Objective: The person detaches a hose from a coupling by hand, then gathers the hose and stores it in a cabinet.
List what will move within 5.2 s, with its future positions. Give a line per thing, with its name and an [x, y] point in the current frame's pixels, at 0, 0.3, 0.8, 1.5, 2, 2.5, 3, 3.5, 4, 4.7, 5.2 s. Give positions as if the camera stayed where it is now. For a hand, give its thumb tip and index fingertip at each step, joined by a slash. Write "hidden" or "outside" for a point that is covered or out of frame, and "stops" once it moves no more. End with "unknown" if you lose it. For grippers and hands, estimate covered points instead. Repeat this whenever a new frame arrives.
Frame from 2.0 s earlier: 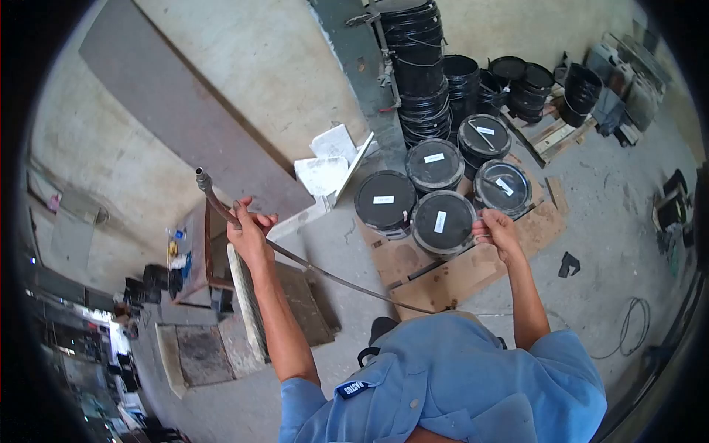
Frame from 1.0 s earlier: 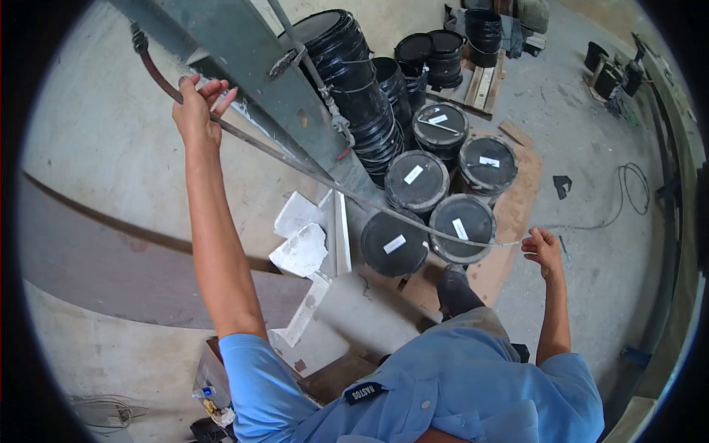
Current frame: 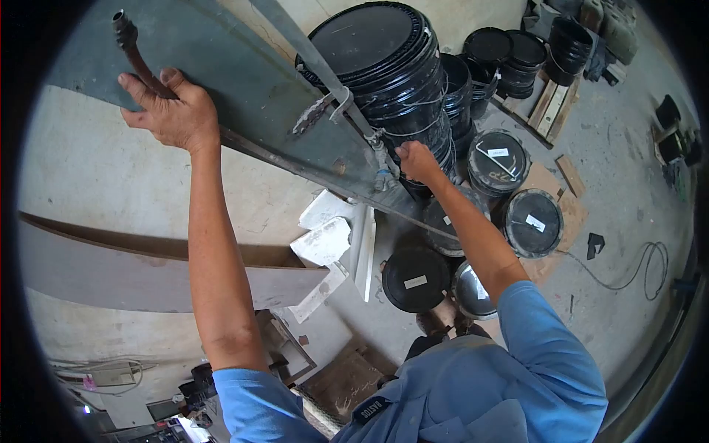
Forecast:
long grey air hose with metal fittings: [388, 209] [393, 213] [386, 209] [396, 211] [394, 210] [383, 214] [392, 263] [402, 271] [406, 315] [430, 254] [433, 243]
left hand: [173, 65]/[122, 78] [175, 69]/[127, 78] [180, 68]/[132, 77] [178, 70]/[129, 79] [178, 68]/[130, 74] [173, 71]/[128, 76] [194, 110]/[145, 107] [386, 288]/[379, 268] [362, 258]/[367, 259] [380, 187]/[391, 190] [381, 188]/[390, 190]
right hand: [396, 147]/[401, 159] [396, 155]/[401, 162] [390, 145]/[392, 156] [388, 140]/[393, 156] [389, 139]/[392, 155] [389, 141]/[391, 155] [419, 194]/[414, 201] [417, 271]/[404, 261] [409, 240]/[402, 248] [383, 209]/[385, 213] [383, 203]/[385, 206]

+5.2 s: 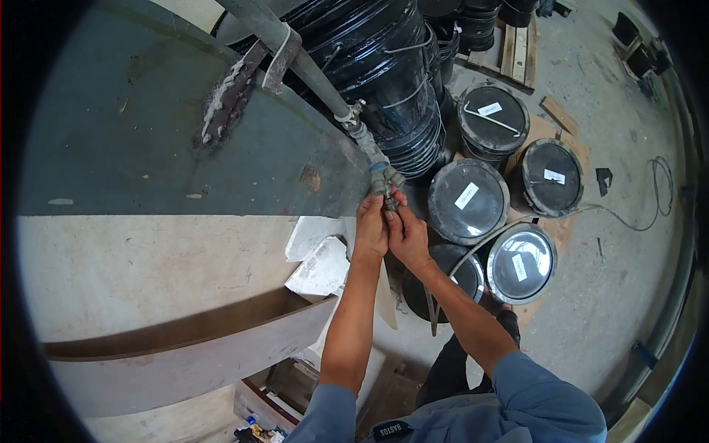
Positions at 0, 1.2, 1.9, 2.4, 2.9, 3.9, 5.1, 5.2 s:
long grey air hose with metal fittings: [476, 247] [449, 243] [455, 235] [461, 233] [453, 232] [411, 265] [415, 278] [415, 279]
black valve lever: [371, 117] [371, 117] hidden hidden hidden [375, 121] [383, 121] [386, 120]
left hand: [379, 191]/[392, 191] [385, 210]/[393, 199] [384, 202]/[393, 200] [380, 189]/[390, 186] [381, 192]/[393, 191] [430, 302]/[427, 293] [422, 299]/[427, 297] [425, 298]/[429, 295]
right hand: [390, 213]/[394, 215] [393, 206]/[391, 219] [394, 205]/[389, 211] [394, 203]/[387, 220] [394, 197]/[387, 214] [396, 101]/[401, 113] [389, 121]/[389, 140] [394, 120]/[394, 143]

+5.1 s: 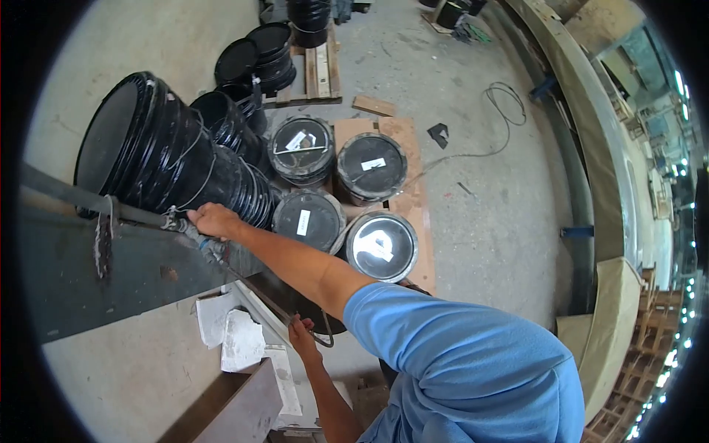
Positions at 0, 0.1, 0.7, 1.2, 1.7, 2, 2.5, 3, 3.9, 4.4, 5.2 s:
long grey air hose with metal fittings: [277, 307] [277, 307] [282, 309] [279, 312] [279, 311] [280, 308] [284, 314] [331, 286] [391, 184] stops
black valve lever: [186, 216] [186, 214] [186, 214] [187, 216] [177, 218] [175, 221] [189, 218] [201, 218] hidden hidden hidden
left hand: [294, 319]/[300, 316] [296, 317]/[301, 314] [299, 319]/[304, 318] [302, 323]/[307, 321] [301, 326]/[306, 322] [304, 326]/[309, 323] [307, 331]/[315, 331] [313, 340]/[298, 335] [465, 222]/[463, 224] [476, 141]/[472, 143] [483, 85]/[480, 85]
right hand: [190, 213]/[200, 224] [192, 211]/[203, 224] [192, 214]/[207, 229] [195, 213]/[204, 224] [184, 215]/[184, 225] [176, 213]/[182, 228] [196, 214]/[200, 224] [290, 225]/[292, 232] [522, 351]/[517, 355] [551, 245]/[545, 251] [573, 117]/[571, 122]

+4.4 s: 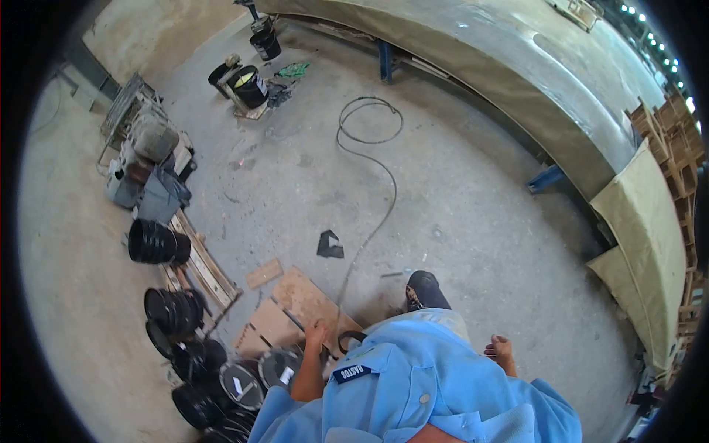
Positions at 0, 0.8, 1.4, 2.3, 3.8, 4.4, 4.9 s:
long grey air hose with metal fittings: [368, 239] [368, 239] [368, 239] [355, 81] [424, 30] [429, 35] [423, 33]
left hand: [323, 322]/[324, 322] [299, 199]/[297, 202] [301, 130]/[302, 135] [325, 93]/[323, 98] [438, 30]/[440, 30] stops
right hand: [493, 336]/[493, 338] [427, 98]/[431, 105] [398, 108]/[403, 109] [386, 75]/[387, 76] [463, 26]/[460, 30] [461, 34]/[456, 39] [456, 32]/[450, 38]

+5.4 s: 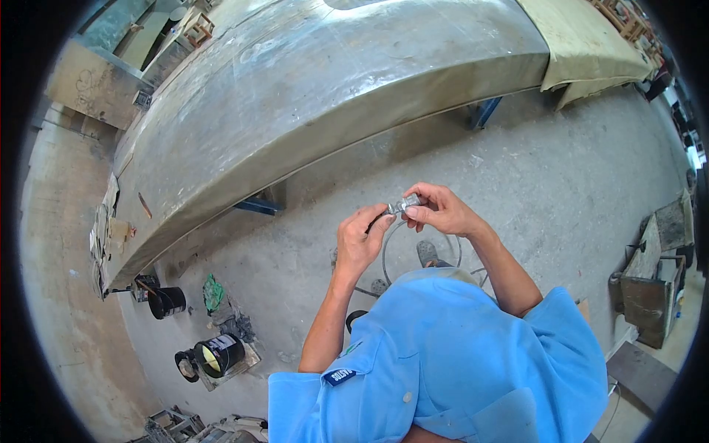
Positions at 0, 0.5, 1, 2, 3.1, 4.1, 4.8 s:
long grey air hose with metal fittings: [384, 255] [386, 220] [383, 240] [378, 268] [354, 271] [548, 275] [606, 302]
left hand: [388, 216]/[385, 208] [394, 218]/[392, 210] [387, 227]/[384, 219] [363, 256]/[361, 249] [340, 290]/[340, 282] [544, 261]/[542, 257] [625, 216]/[621, 215]
right hand: [409, 204]/[405, 207] [408, 209]/[410, 208] [421, 193]/[426, 208] [387, 239]/[389, 244] [378, 288]/[378, 265] [538, 329]/[534, 330] [528, 309]/[523, 311]

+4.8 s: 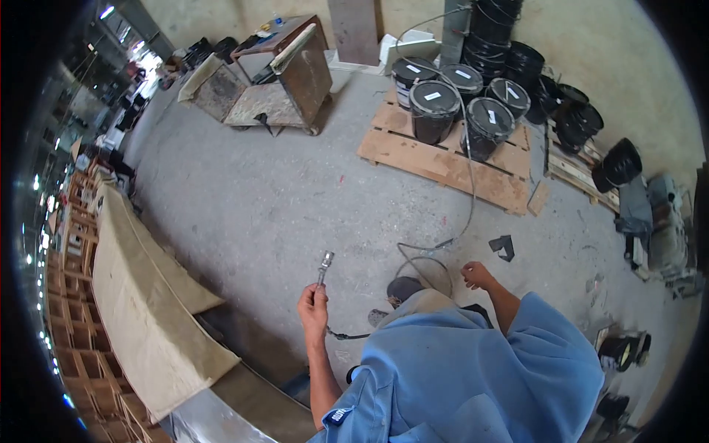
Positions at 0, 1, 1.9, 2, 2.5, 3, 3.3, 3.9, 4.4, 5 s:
long grey air hose with metal fittings: [438, 247] [374, 122] [351, 48] [353, 43] [379, 11] [392, 2] [406, 8] [418, 11] stops
left hand: [322, 287]/[324, 288] [289, 93]/[291, 99] [282, 43]/[283, 46] [290, 36]/[291, 39] [330, 6]/[330, 8] outside/[339, 0] outside outside stops
right hand: [461, 274]/[463, 272] [416, 153]/[418, 156] [357, 123]/[359, 129] [360, 118]/[363, 124] [390, 79]/[393, 86] [414, 57]/[417, 65] [447, 25]/[449, 32] [479, 6]/[476, 9] [479, 5]/[475, 6] [474, 6]/[471, 8]

